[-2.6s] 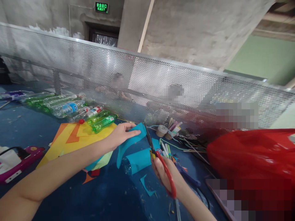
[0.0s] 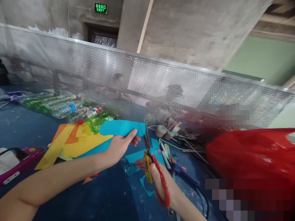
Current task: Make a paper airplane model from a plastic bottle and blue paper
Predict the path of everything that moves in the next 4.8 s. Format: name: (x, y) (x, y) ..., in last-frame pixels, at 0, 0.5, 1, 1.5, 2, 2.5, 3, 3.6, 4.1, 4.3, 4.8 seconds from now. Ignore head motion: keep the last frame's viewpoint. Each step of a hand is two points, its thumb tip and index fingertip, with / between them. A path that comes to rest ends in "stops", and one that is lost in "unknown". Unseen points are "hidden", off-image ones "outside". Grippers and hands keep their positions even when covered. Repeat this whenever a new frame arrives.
red and yellow scissors: (153, 165) (154, 162) (155, 162) (156, 161) (155, 160) stops
rounded blue paper strip: (123, 128) (125, 130) (125, 130) (126, 129) (129, 126) (131, 122) (131, 116) (131, 118) (131, 120) stops
left hand: (137, 130)/(138, 140) (140, 133)/(140, 146) (141, 134)/(141, 146) (141, 133)/(141, 145) (138, 131)/(138, 142) (137, 127)/(135, 130) (137, 126)/(134, 123) (137, 127)/(133, 124) (138, 130)/(134, 128) stops

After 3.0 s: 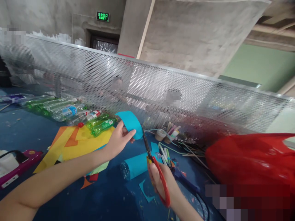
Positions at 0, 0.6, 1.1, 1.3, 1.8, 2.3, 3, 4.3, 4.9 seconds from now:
red and yellow scissors: (153, 162) (152, 163) (152, 163) (153, 162) (154, 162) (160, 155) (168, 153) hidden (152, 165)
rounded blue paper strip: (131, 120) (131, 121) (131, 124) (132, 125) (133, 125) (138, 132) (139, 140) (136, 161) (137, 161)
left hand: (137, 129)/(133, 127) (136, 131)/(133, 128) (138, 133)/(134, 132) (138, 135)/(134, 133) (139, 136)/(136, 132) (142, 143)/(139, 138) (127, 122)/(131, 122) (142, 136)/(142, 140) (143, 139)/(143, 143)
right hand: (148, 161)/(152, 173) (148, 157)/(150, 175) (149, 159)/(147, 179) (149, 159)/(147, 180) (150, 157)/(152, 176) (153, 153)/(153, 164) (152, 156)/(160, 158) unknown

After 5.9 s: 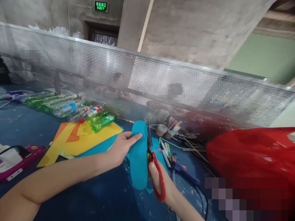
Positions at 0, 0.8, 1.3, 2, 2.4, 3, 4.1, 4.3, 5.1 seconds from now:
red and yellow scissors: (153, 159) (152, 158) (152, 158) (159, 149) (159, 149) (166, 150) (179, 146) (179, 145) (184, 144)
rounded blue paper strip: (139, 155) (140, 155) (140, 155) (140, 151) (141, 152) (151, 152) (150, 153) (150, 153) (153, 151)
left hand: (143, 133)/(144, 137) (143, 135)/(145, 140) (143, 135)/(143, 140) (142, 134)/(136, 141) (139, 131)/(137, 135) (152, 157)/(160, 150) (150, 150)/(137, 153) (149, 151)/(135, 152) (152, 159)/(144, 159)
right hand: (146, 161)/(144, 166) (148, 158)/(146, 167) (147, 157)/(148, 167) (143, 154)/(153, 158) (144, 155)/(153, 156) (153, 151)/(157, 155) (157, 147)/(167, 151) (157, 147)/(167, 151) (162, 145)/(172, 150)

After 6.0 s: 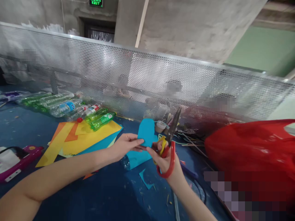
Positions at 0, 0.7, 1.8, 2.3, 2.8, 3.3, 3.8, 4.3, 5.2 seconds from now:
rounded blue paper strip: (147, 133) (148, 134) (148, 136) (149, 135) (146, 136) (142, 137) (142, 140) (142, 142) (142, 139)
left hand: (146, 140)/(144, 145) (147, 141)/(143, 147) (148, 147)/(144, 149) (145, 145)/(141, 142) (145, 147)/(139, 144) (143, 142)/(141, 140) (141, 138)/(140, 138) (141, 141)/(138, 143) (140, 136)/(137, 137)
right hand: (148, 147)/(159, 150) (150, 146)/(161, 150) (147, 148)/(159, 150) (150, 144)/(160, 147) (148, 145)/(158, 147) (150, 145)/(159, 147) (148, 146)/(157, 148) (154, 141)/(162, 145) (149, 145)/(158, 146)

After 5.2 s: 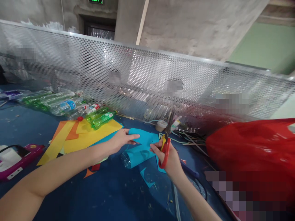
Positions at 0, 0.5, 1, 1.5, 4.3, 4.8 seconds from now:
red and yellow scissors: (165, 140) (168, 143) (165, 143) (180, 143) hidden hidden
rounded blue paper strip: (143, 138) (139, 138) (145, 139) (146, 142) (130, 143) (130, 143)
left hand: (141, 135)/(138, 136) (142, 138)/(138, 134) (147, 140)/(143, 138) (142, 149)/(146, 125) (123, 154)/(142, 129) (123, 154)/(142, 129)
right hand: (150, 144)/(159, 145) (147, 147)/(158, 148) (149, 146)/(157, 148) (160, 141)/(167, 142) unknown

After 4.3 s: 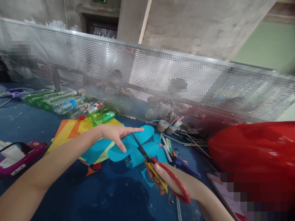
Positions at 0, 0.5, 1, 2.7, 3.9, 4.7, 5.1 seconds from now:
red and yellow scissors: hidden hidden (154, 164) hidden hidden (176, 147) (171, 151)
rounded blue paper strip: (131, 142) (131, 142) (131, 142) (130, 141) (131, 143) (131, 139) (137, 176)
left hand: (124, 153)/(144, 128) (124, 153)/(144, 129) (125, 153)/(144, 128) (125, 151)/(143, 127) (124, 154)/(144, 129) (128, 147)/(142, 130) (130, 185)/(152, 170)

